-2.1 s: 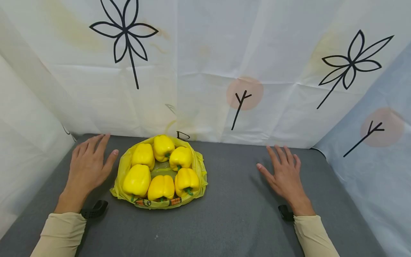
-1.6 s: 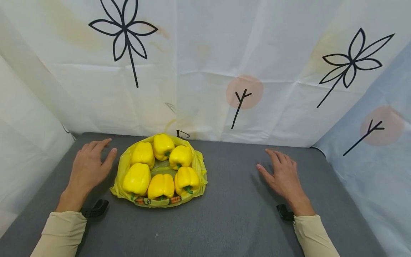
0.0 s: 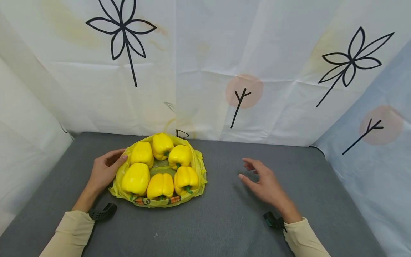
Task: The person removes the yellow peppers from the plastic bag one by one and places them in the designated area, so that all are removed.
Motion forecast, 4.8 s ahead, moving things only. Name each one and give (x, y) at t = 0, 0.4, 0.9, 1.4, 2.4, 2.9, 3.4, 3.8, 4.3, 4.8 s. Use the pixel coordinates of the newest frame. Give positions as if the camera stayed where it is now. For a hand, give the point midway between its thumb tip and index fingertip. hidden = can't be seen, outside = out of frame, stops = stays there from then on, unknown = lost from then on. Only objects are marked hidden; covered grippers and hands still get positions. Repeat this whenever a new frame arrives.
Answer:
right hand: (241, 169) (230, 172) (209, 168) (188, 167) (186, 174) (185, 179) (184, 180) (184, 181) (184, 179) (187, 174)

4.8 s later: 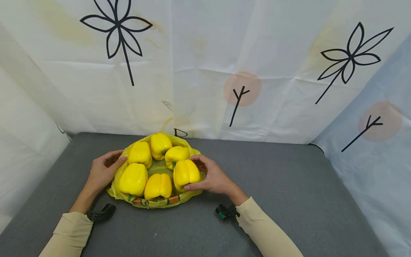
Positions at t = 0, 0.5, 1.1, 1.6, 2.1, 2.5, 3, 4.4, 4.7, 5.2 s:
yellow bell pepper: (186, 175) (190, 168) (203, 155) (214, 149) (218, 147) (219, 148) (218, 149) stops
right hand: (185, 174) (189, 167) (203, 154) (213, 146) (218, 145) (219, 146) (217, 146) stops

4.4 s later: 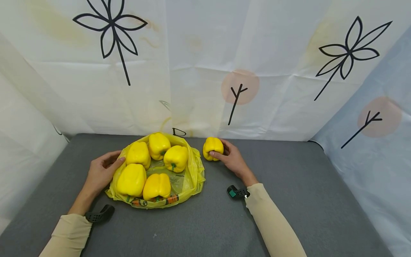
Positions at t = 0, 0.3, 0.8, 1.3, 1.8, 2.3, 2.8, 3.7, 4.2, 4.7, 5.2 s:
right hand: (213, 146) (213, 146) (214, 146) (215, 145) (218, 144) (221, 138) (211, 139) (179, 163) (166, 172) (158, 177) (157, 181)

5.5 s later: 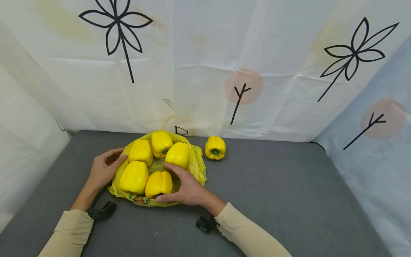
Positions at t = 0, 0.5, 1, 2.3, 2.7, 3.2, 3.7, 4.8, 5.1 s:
yellow bell pepper: (159, 184) (159, 184) (159, 184) (160, 185) (162, 183) (169, 174) (173, 170) (210, 153) (220, 148)
right hand: (159, 181) (159, 183) (158, 184) (159, 183) (161, 180) (167, 169) (171, 165) (208, 149) (221, 143)

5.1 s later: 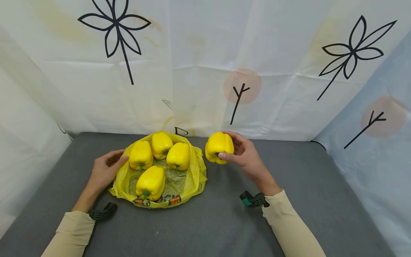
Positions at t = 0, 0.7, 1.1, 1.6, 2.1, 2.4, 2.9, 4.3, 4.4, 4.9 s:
yellow bell pepper: (220, 148) (237, 139) (240, 142) (238, 146) (237, 148) stops
right hand: (220, 143) (238, 135) (242, 137) (240, 141) (238, 144) stops

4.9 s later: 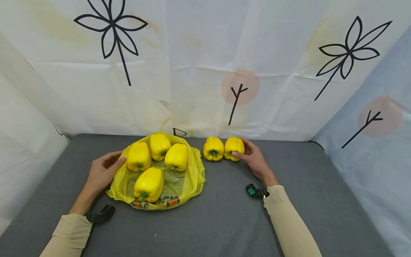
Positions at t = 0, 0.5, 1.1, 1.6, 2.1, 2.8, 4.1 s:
right hand: (236, 146) (236, 146) (236, 146) (236, 146) (236, 145) (241, 140) (222, 140)

